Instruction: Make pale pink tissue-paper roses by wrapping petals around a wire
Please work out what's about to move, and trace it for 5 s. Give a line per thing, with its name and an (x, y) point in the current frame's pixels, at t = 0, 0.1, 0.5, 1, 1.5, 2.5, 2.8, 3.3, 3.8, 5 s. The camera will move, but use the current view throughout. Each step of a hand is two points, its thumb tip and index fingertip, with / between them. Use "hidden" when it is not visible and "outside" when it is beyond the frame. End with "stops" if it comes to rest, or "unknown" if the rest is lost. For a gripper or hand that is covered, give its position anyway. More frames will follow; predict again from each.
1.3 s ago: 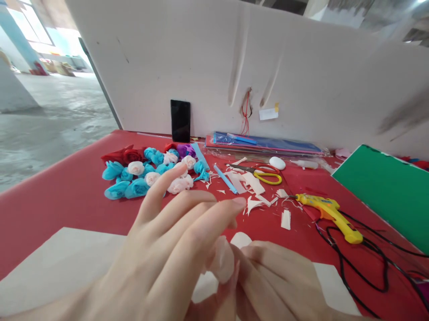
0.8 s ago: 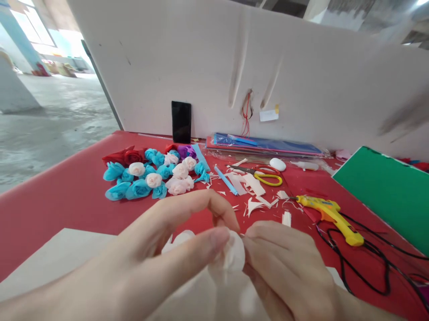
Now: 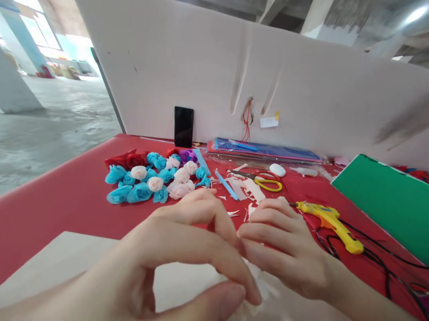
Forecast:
pale pink paper rose on a wire stem: (253, 301) (254, 301) (248, 299) (251, 303) (252, 301) (241, 290) (236, 277) (235, 271) (235, 248) (243, 266)
right hand: (254, 252)/(234, 251) (252, 252)/(233, 252) (250, 250)/(233, 254) (249, 253)/(234, 258) (249, 247)/(234, 251) (247, 269)/(236, 299) (246, 265)/(237, 279) (256, 273)/(237, 278) (256, 248)/(234, 248) (242, 249)/(236, 261)

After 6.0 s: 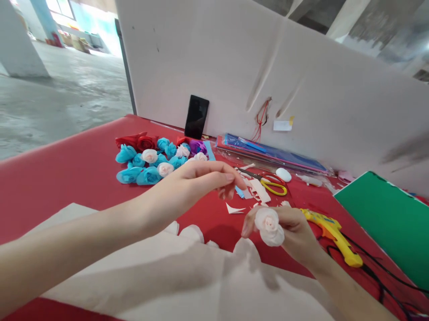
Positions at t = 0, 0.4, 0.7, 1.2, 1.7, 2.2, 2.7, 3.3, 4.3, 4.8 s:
pale pink paper rose on a wire stem: (269, 226) (249, 206) (219, 227) (217, 231) (217, 229) (240, 230) (277, 234) (289, 220) (280, 226) (261, 201)
pale pink tissue-paper petal: (192, 234) (192, 234) (192, 234) (191, 237) (193, 238) (209, 223) (275, 209) (288, 203) (283, 211) (273, 190)
left hand: (233, 173)/(244, 194) (201, 212)/(209, 228) (187, 232)/(195, 238) (186, 229)/(195, 232) (185, 225)/(188, 236) (204, 206)/(199, 219) (255, 218)/(270, 233) (271, 223)/(294, 246) (278, 218)/(266, 254) (268, 206)/(271, 234)
right hand: (256, 222)/(246, 238) (246, 216)/(244, 236) (220, 235)/(221, 254) (219, 238)/(217, 255) (219, 235)/(215, 254) (238, 231)/(223, 245) (268, 231)/(254, 221) (270, 219)/(263, 217) (261, 220)/(267, 256) (259, 221)/(251, 239)

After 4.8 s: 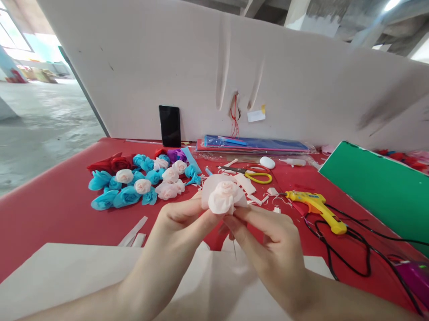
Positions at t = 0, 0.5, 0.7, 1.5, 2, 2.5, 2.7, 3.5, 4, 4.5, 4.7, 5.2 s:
pale pink paper rose on a wire stem: (223, 197) (217, 197) (216, 198) (216, 204) (220, 212) (222, 211) (221, 212) (231, 193) (231, 194) (229, 197) (227, 198) (225, 199)
pale pink tissue-paper petal: (216, 185) (230, 200) (232, 201) (224, 223) (219, 238) (218, 239) (219, 239) (225, 209) (223, 213) (224, 211) stops
left hand: (227, 200)/(234, 226) (224, 200)/(235, 206) (225, 200)/(233, 204) (231, 208)/(230, 223) (238, 213)/(238, 240) (238, 219)/(243, 225) (239, 220)/(248, 229) (218, 210)/(250, 254) (231, 205)/(256, 255) (235, 211)/(244, 247) (236, 219)/(241, 252) (233, 211)/(240, 243)
right hand: (223, 216)/(218, 236) (217, 214)/(224, 222) (222, 215)/(231, 234) (222, 229)/(216, 260) (228, 236)/(230, 274) (218, 232)/(220, 264) (218, 232)/(220, 261) (228, 205)/(238, 236) (226, 209)/(234, 244) (223, 214)/(227, 254) (221, 221)/(227, 252) (224, 235)/(218, 250)

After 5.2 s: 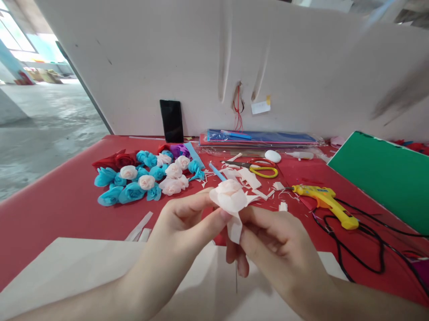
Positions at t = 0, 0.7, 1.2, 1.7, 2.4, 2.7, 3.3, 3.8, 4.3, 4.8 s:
pale pink paper rose on a wire stem: (230, 194) (234, 195) (229, 195) (231, 200) (234, 206) (232, 201) (234, 200) (234, 206) (239, 224) (257, 251)
left hand: (239, 207)/(247, 241) (243, 216)/(247, 246) (238, 210)/(240, 245) (238, 218)/(240, 259) (241, 223)/(236, 264) (244, 213)/(244, 248) (236, 209)/(239, 231) (241, 219)/(248, 230) (264, 251)/(264, 222) (264, 253)/(261, 251)
right hand: (229, 231)/(223, 247) (227, 222)/(230, 256) (226, 228)/(224, 253) (224, 228)/(227, 264) (233, 229)/(236, 256) (235, 225)/(235, 250) (224, 221)/(222, 257) (225, 225)/(220, 248) (240, 226)/(224, 239) (259, 235)/(238, 235)

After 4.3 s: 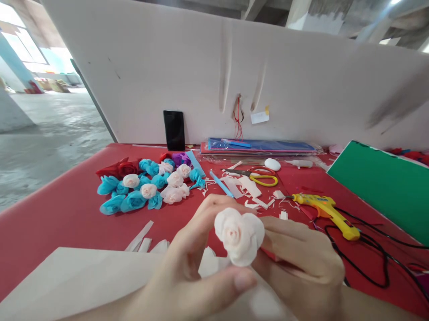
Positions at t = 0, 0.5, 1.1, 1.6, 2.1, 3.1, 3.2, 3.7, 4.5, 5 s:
pale pink paper rose on a wire stem: (239, 235) (256, 263) (252, 266) (252, 271) (243, 285) (235, 295) (242, 276) (242, 256) (244, 254) (243, 184)
left hand: (263, 263)/(263, 234) (262, 265)/(259, 263) (243, 289)/(244, 254) (244, 284)/(240, 281) (241, 257)/(250, 263) (243, 272)/(257, 278) (237, 217)/(255, 242) (246, 230)/(241, 268) (222, 207)/(233, 234) (234, 247)/(243, 244)
right hand: (240, 237)/(225, 250) (258, 247)/(238, 246) (248, 255)/(235, 259) (247, 263)/(236, 275) (243, 264)/(234, 272) (237, 268)/(226, 273) (242, 254)/(228, 262) (239, 246)/(239, 262) (241, 241)/(236, 258) (241, 198)/(243, 219)

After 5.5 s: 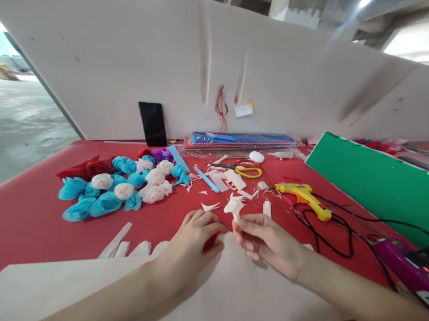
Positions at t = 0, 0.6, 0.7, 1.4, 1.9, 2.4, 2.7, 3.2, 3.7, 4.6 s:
pale pink paper rose on a wire stem: (234, 206) (237, 205) (237, 205) (238, 205) (253, 230) (247, 226) (246, 222) (255, 211) (240, 230) (226, 227)
pale pink tissue-paper petal: (229, 241) (229, 241) (229, 241) (229, 241) (229, 241) (231, 242) (231, 242) (228, 239) (222, 207) (221, 210)
left hand: (216, 238)/(226, 241) (219, 239)/(229, 238) (220, 238)/(229, 237) (224, 237)/(231, 240) (225, 235)/(229, 245) (226, 228)/(225, 243) (223, 229)/(226, 241) (221, 224)/(220, 235) (207, 195)/(208, 201) (228, 225)/(258, 243)
right hand: (235, 220)/(235, 233) (238, 219)/(238, 230) (239, 219)/(238, 230) (241, 217)/(242, 229) (252, 235)/(259, 253) (247, 224)/(242, 238) (249, 221)/(245, 236) (252, 210)/(249, 226) (243, 237)/(214, 247) (213, 242)/(200, 240)

